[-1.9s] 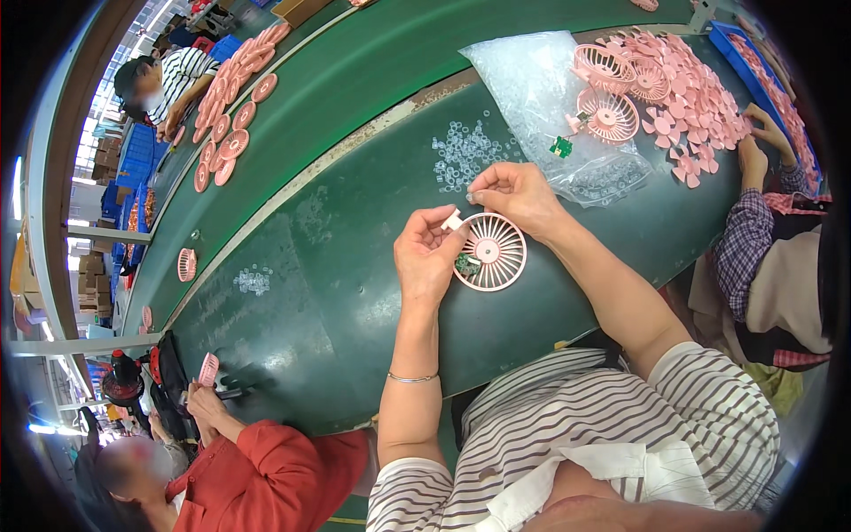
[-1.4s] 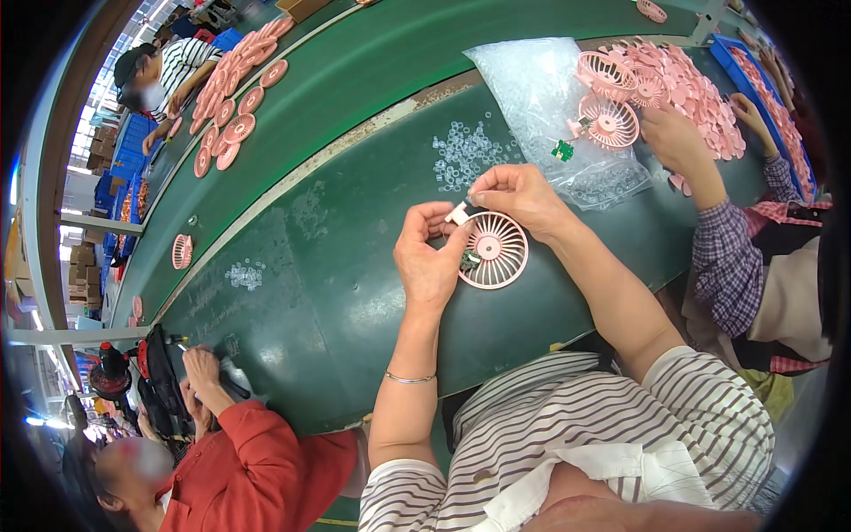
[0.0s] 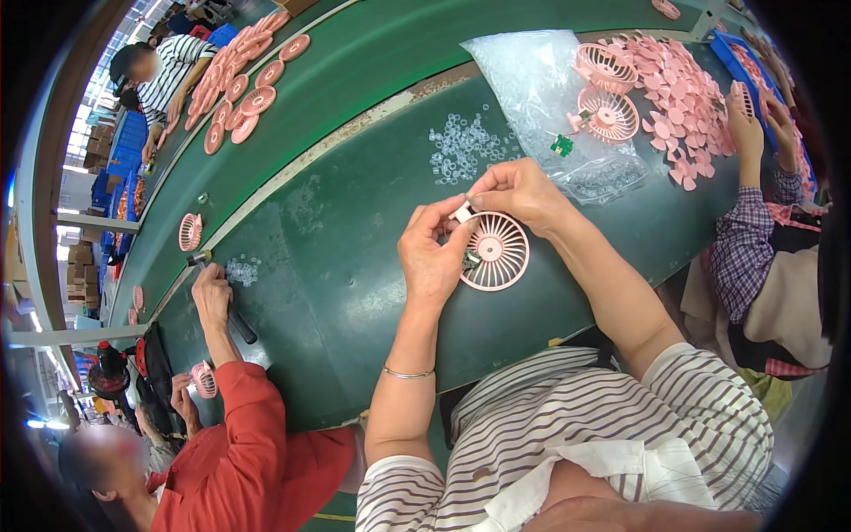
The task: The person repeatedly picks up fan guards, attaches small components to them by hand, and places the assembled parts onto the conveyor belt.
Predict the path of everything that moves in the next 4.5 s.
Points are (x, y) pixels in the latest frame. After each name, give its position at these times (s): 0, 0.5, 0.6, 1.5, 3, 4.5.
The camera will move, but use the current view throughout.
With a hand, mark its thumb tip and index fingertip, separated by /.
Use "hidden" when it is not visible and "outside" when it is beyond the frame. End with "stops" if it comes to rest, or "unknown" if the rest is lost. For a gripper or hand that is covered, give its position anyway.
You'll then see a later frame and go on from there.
pink fan guard: (491, 249) (488, 249) (489, 248) (482, 242) (454, 142) (619, 123)
pink fan guard: (190, 231) (190, 231) (190, 231) (190, 231) (190, 231) (432, 228)
left hand: (474, 221)/(463, 199) (472, 221)/(462, 200) (474, 220)/(463, 199) (464, 215)/(452, 195) (421, 137)/(410, 132) (407, 204)/(397, 173)
right hand: (474, 199)/(475, 199) (474, 196)/(473, 193) (475, 198)/(473, 195) (480, 180)/(478, 176) (484, 184)/(487, 176) (481, 175)/(478, 174)

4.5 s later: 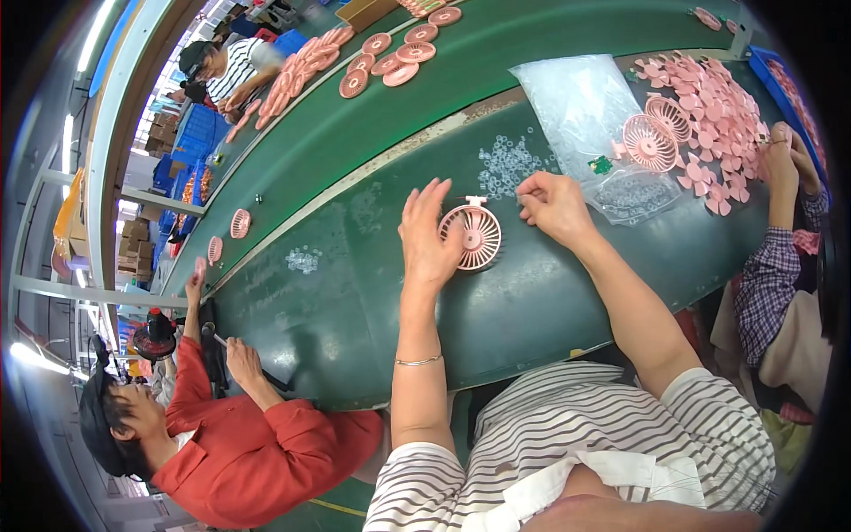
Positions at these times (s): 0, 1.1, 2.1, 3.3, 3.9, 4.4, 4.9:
pink fan guard: (469, 237) (524, 264) (519, 254) (488, 254) (655, 89) stops
pink fan guard: (241, 223) (241, 223) (241, 223) (241, 223) (241, 223) (279, 181) (382, 171)
left hand: (454, 217)/(446, 189) (507, 240)/(495, 220) (511, 231)/(490, 220) (458, 226)/(446, 214) (586, 89)/(574, 78) (301, 188)/(286, 184) (385, 177)/(378, 189)
right hand: (523, 195)/(521, 194) (516, 213)/(514, 209) (512, 209)/(511, 207) (543, 186)/(538, 176) (518, 208)/(520, 189) (545, 198)/(543, 190) (545, 193)/(547, 188)

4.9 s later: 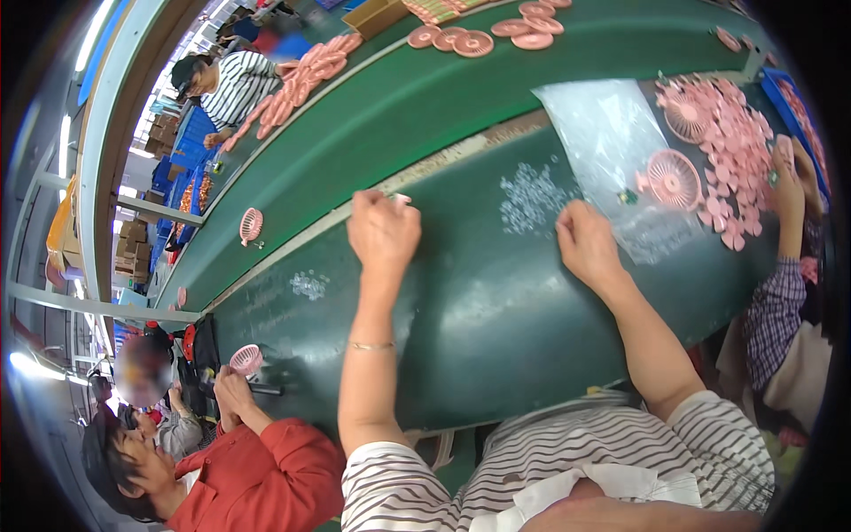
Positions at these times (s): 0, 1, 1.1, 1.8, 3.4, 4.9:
pink fan guard: (400, 202) (500, 321) (519, 313) (547, 307) (517, 286) (641, 142)
pink fan guard: (250, 225) (250, 225) (250, 225) (250, 225) (250, 225) (338, 174)
left hand: (399, 203)/(391, 215) (491, 283)/(495, 259) (496, 279)/(490, 261) (523, 268)/(509, 254) (507, 261)/(497, 248) (315, 177)/(308, 180)
right hand: (565, 226)/(567, 222) (530, 250)/(526, 247) (529, 253)/(526, 248) (531, 243)/(529, 239) (570, 218)/(563, 196) (549, 231)/(547, 222)

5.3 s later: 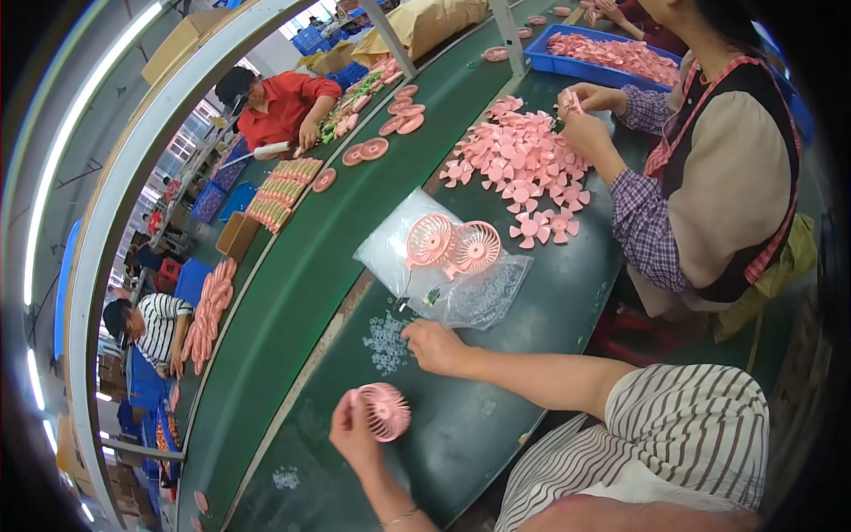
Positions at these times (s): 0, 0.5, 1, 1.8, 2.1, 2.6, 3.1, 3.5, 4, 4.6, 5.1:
pink fan guard: (382, 412) (416, 417) (415, 414) (407, 411) (405, 414) (366, 411) (441, 241) stops
pink fan guard: (201, 501) (201, 501) (201, 501) (201, 501) (201, 501) (201, 501) (201, 501) (201, 501) (213, 434) (232, 399) (400, 421)
left hand: (356, 398)/(354, 392) (406, 399)/(392, 388) (415, 397)/(399, 387) (398, 398)/(382, 389) (394, 399)/(382, 388) (347, 407)/(345, 399) (412, 233)/(399, 229) (300, 326)/(291, 322) (236, 436)/(228, 435) (285, 395)/(282, 389) (413, 420)/(408, 406)
right hand: (413, 345)/(407, 335) (413, 358)/(410, 355) (410, 375)/(408, 372) (402, 381)/(391, 383) (397, 377)/(388, 386) (422, 330)/(420, 330) (418, 329)/(423, 318) (423, 321)/(426, 318) (441, 321)/(436, 319) (428, 337)/(423, 334) (410, 332)/(407, 330)

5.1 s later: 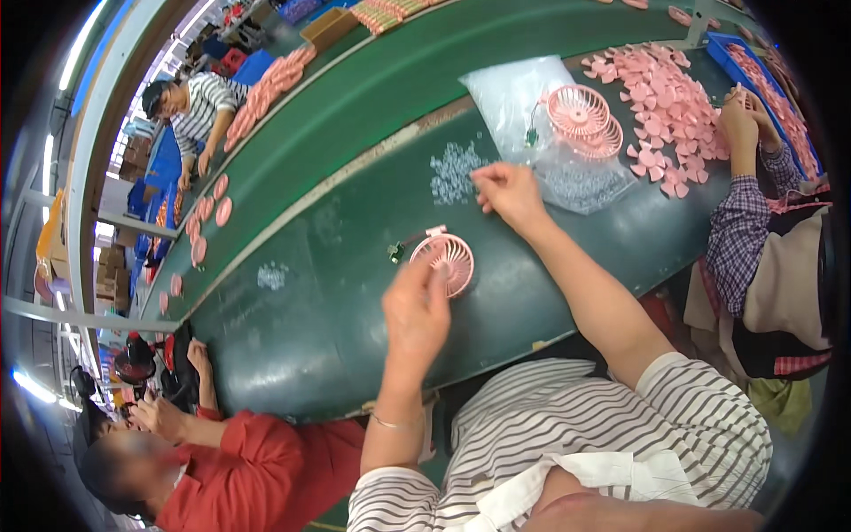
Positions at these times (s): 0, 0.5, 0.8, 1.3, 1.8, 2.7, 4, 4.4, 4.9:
pink fan guard: (443, 265) (453, 281) (443, 259) (441, 267) (442, 270) (433, 266) (593, 133) stops
pink fan guard: (198, 250) (198, 250) (198, 250) (198, 250) (198, 250) (198, 250) (198, 250) (230, 210) (253, 190)
left hand: (439, 272)/(442, 254) (445, 253)/(440, 239) (442, 246)/(430, 237) (449, 250)/(436, 234) (450, 249)/(435, 236) (439, 245)/(420, 227) (425, 112)/(414, 101) (246, 216)/(227, 223) (264, 197)/(262, 201)
right hand: (477, 180)/(474, 178) (463, 210)/(462, 209) (455, 218)/(454, 213) (461, 210)/(460, 206) (456, 223)/(452, 221) (452, 223)/(439, 206) (480, 202)/(483, 198) (494, 204)/(489, 195) (483, 210)/(481, 206)

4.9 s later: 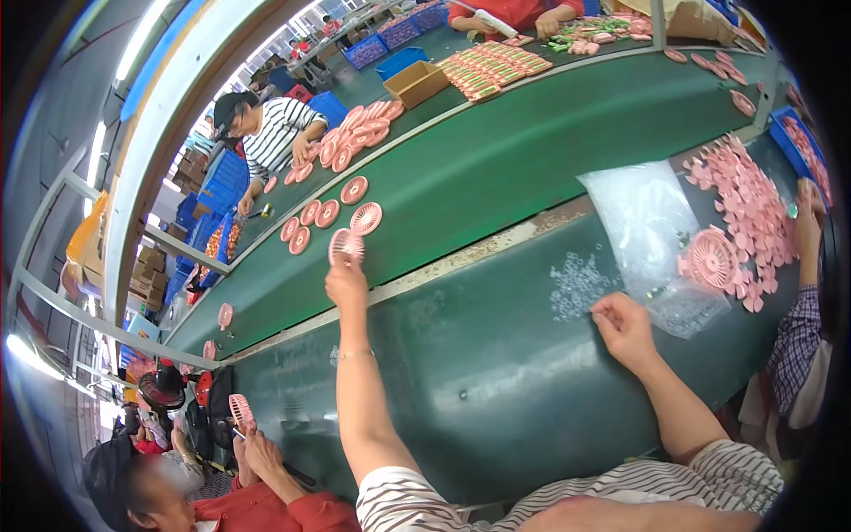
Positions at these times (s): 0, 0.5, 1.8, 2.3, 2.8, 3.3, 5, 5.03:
pink fan guard: (346, 249) (596, 379) (599, 382) (605, 382) (604, 387) (587, 395) (705, 268) (705, 268)
left hand: (353, 256)/(349, 259) (559, 400)/(555, 377) (566, 349)/(554, 335) (572, 349)/(554, 338) (580, 353)/(562, 344) (560, 349)/(543, 335) (550, 328)/(550, 325) (554, 330)/(554, 326)
right hand: (597, 316)/(597, 312) (591, 301)/(587, 296) (582, 316)/(581, 311) (581, 322)/(580, 318) (578, 336)/(575, 333) (572, 358)/(570, 348) (588, 309)/(584, 306) (589, 309)/(585, 306)

